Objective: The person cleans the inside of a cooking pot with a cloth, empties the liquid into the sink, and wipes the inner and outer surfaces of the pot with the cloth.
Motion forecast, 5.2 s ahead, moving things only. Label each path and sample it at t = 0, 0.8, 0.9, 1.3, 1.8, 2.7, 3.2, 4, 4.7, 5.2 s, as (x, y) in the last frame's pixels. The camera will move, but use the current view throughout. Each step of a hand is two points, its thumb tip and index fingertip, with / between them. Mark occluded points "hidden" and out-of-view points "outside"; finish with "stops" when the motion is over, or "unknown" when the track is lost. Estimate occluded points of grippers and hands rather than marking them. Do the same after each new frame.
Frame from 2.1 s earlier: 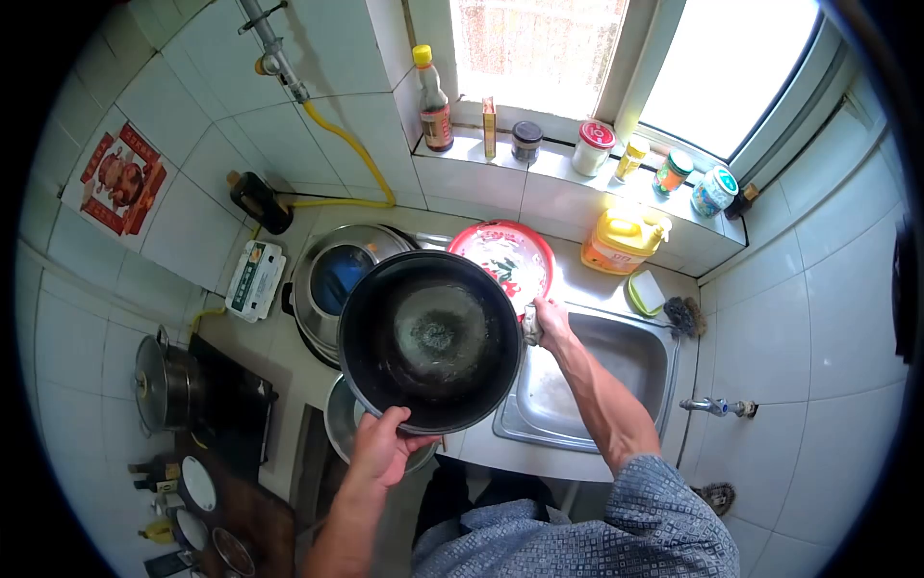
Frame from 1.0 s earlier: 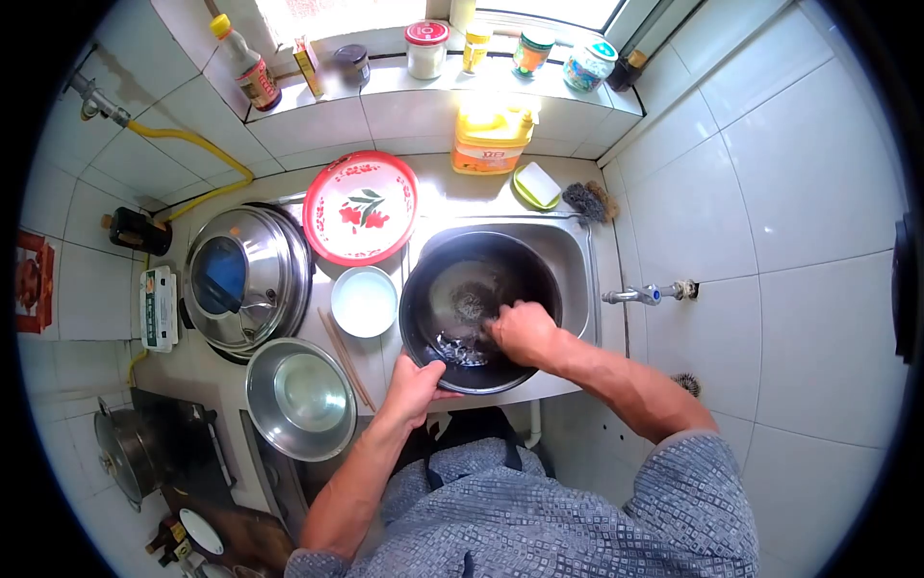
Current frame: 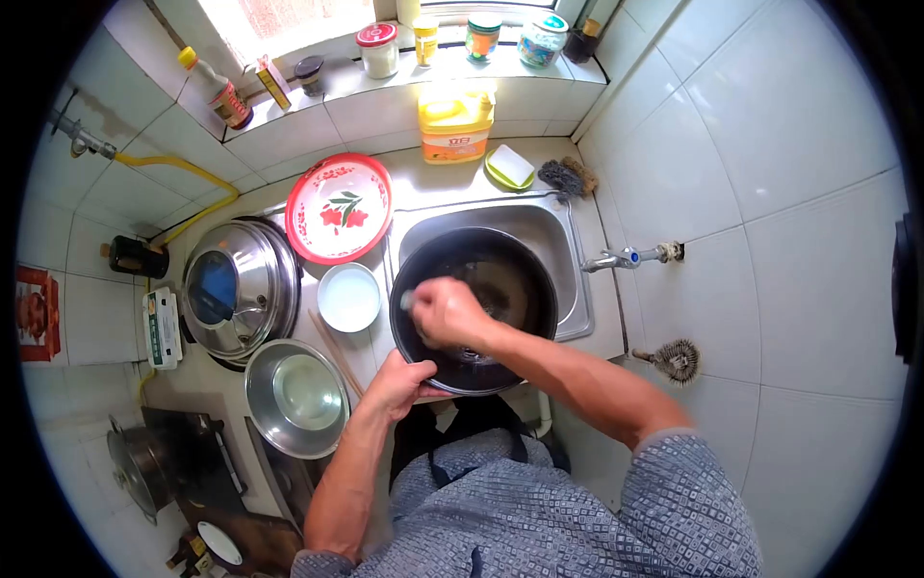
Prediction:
metal cooking pot with black interior: (474, 311) (467, 331) (456, 329) (454, 338) (455, 346) (456, 329) (478, 326) (464, 301) (476, 311) (469, 308)
beige dishcloth: (409, 301) (419, 333) (398, 340) (399, 342) (401, 381) (451, 320) (449, 333) (444, 358) (420, 309) (451, 343)
left hand: (437, 364)/(446, 344) (427, 386)/(432, 362) (421, 387)/(426, 361) (421, 394)/(428, 376) (421, 402)/(427, 379) (421, 379)/(431, 361) (437, 365)/(443, 341) (410, 327)/(411, 319) (434, 357)/(439, 332) (425, 352)/(432, 330)
right hand: (422, 304)/(418, 307) (405, 313)/(408, 305) (401, 353)/(400, 347) (402, 346)/(397, 343) (423, 393)/(416, 388) (475, 326)/(475, 324) (454, 292)/(457, 289) (462, 376)/(473, 362) (424, 311)/(425, 295) (466, 363)/(467, 356)

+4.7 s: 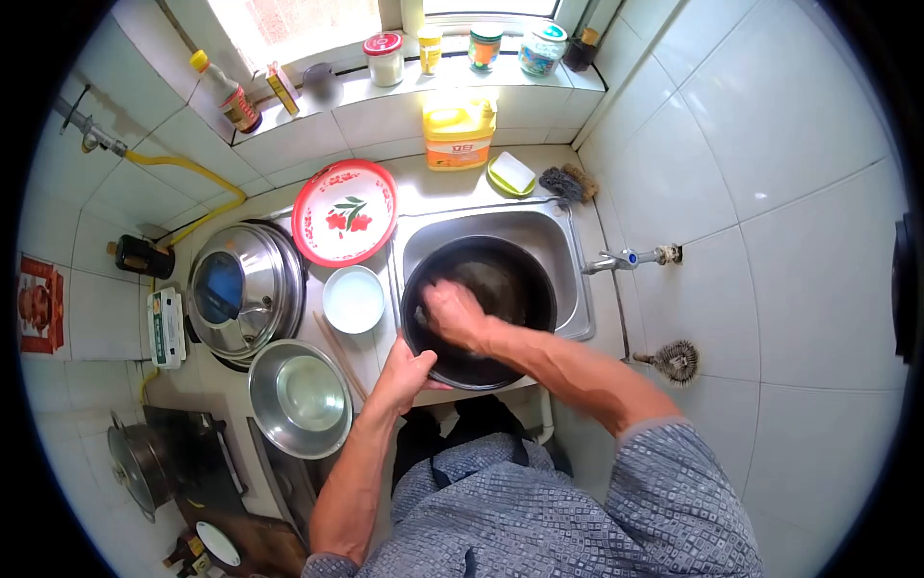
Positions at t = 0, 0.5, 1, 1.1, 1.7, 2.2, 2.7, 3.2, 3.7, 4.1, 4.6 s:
metal cooking pot with black interior: (478, 312) (471, 309) (475, 312) (475, 309) (467, 319) (485, 318) (469, 300) (477, 310) (483, 306) (464, 300) (469, 302)
beige dishcloth: (423, 311) (454, 345) (446, 271) (420, 298) hidden hidden (442, 349) (442, 343) (442, 338) (439, 318) (434, 294)
left hand: (436, 356)/(442, 332) (428, 352)/(435, 330) (436, 361)/(442, 337) (435, 358)/(439, 333) (421, 359)/(413, 326) (441, 361)/(438, 331) (427, 347)/(417, 320) (438, 351)/(428, 319) (436, 352)/(431, 319) (425, 346)/(416, 316) (428, 354)/(416, 318)
right hand: (427, 312)/(428, 297) (468, 364)/(469, 358) (440, 274)/(443, 274) (424, 316)/(422, 300) (511, 290)/(513, 291) (444, 312)/(446, 310) (442, 358)/(457, 351) (512, 305)/(513, 299) (457, 346)/(446, 337) (488, 310)/(490, 310) (449, 294)/(445, 288)

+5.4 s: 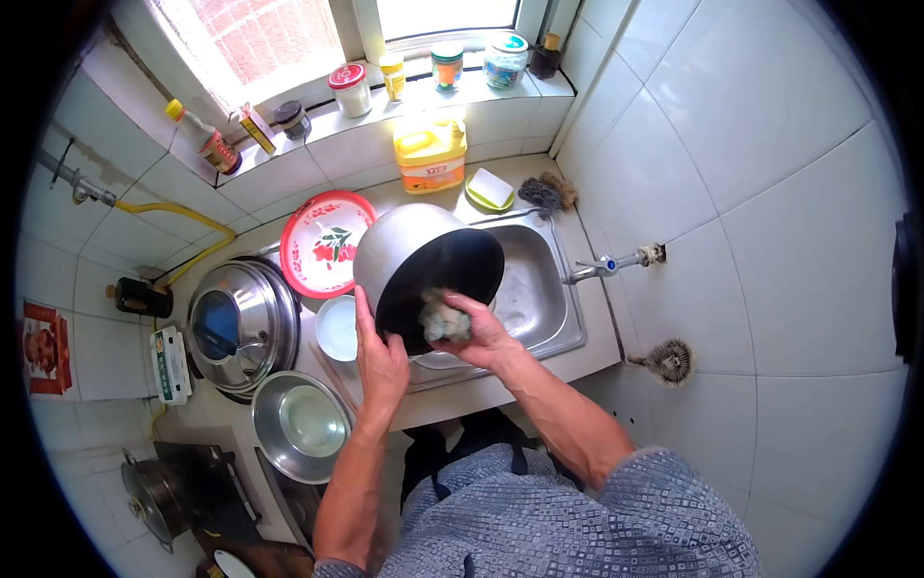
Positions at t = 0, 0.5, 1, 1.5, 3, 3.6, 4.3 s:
metal cooking pot with black interior: (429, 277) (414, 240) (379, 238) (378, 278) (416, 463) (468, 570) (586, 402)
beige dishcloth: (443, 319) (518, 314) (507, 309) (507, 280) hidden (574, 560) (533, 455)
left hand: (388, 333)/(356, 287) (363, 309)/(341, 254) (348, 310)/(317, 255) (363, 329)/(320, 293) (340, 416)/(311, 416) (394, 492)/(376, 526) (477, 431)/(470, 384)
right hand: (445, 302)/(431, 299) (513, 302)/(509, 284) (498, 299)/(495, 285) (502, 255)/(496, 269) (598, 370)/(596, 356) (578, 554)/(584, 556) (580, 505)/(593, 497)

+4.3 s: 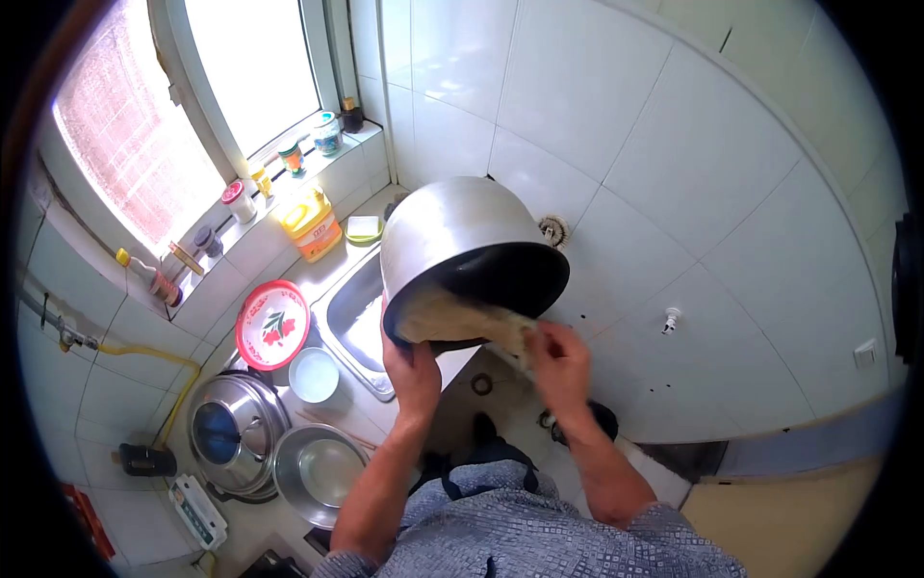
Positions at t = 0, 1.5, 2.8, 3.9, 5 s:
metal cooking pot with black interior: (469, 263) (481, 253) (492, 283) (504, 321) (412, 338)
beige dishcloth: (465, 321) (495, 319) (494, 344) hidden (489, 423)
left hand: (416, 329)/(392, 303) (448, 320)/(444, 304) (439, 337)/(441, 317) (466, 371)/(449, 332) (389, 381)/(376, 359)
right hand: (532, 335)/(539, 325) (518, 313)/(512, 316) (508, 324)/(509, 314) (464, 306)/(466, 299) (517, 431)/(500, 425)

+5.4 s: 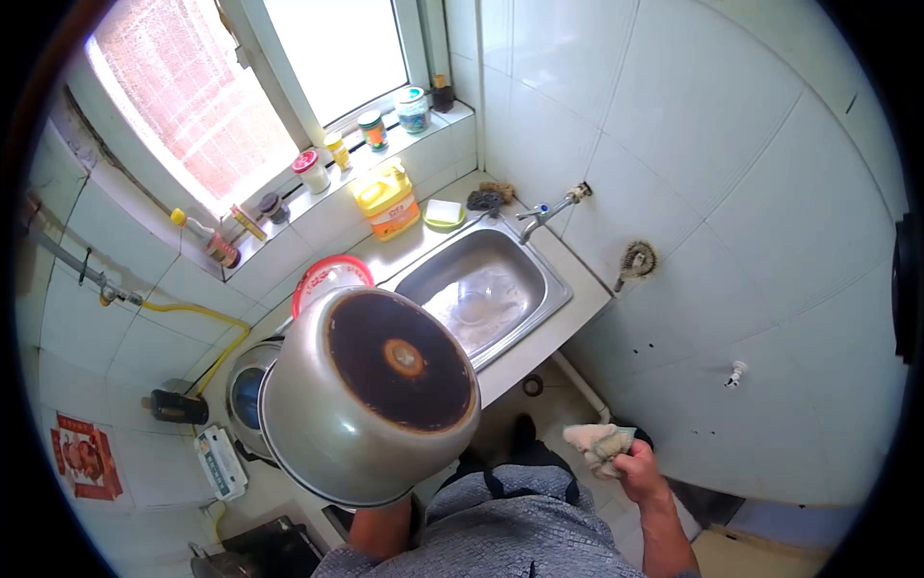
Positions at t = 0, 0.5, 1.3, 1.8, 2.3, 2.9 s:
metal cooking pot with black interior: (370, 394) (354, 413) (396, 434) (389, 448) (376, 413) (404, 517)
beige dishcloth: (598, 445) (625, 444) (566, 316) (584, 354) (734, 376) (728, 380)
left hand: (406, 435)/(400, 419) (392, 466)/(386, 454) (402, 477)/(397, 466) (405, 492)/(400, 482) (457, 453)/(455, 442) outside/(415, 573)
right hand: (611, 462)/(596, 444) (628, 448)/(623, 439) (590, 344)/(601, 313) (597, 362)/(589, 345) (748, 381)/(745, 386) (708, 410)/(693, 411)

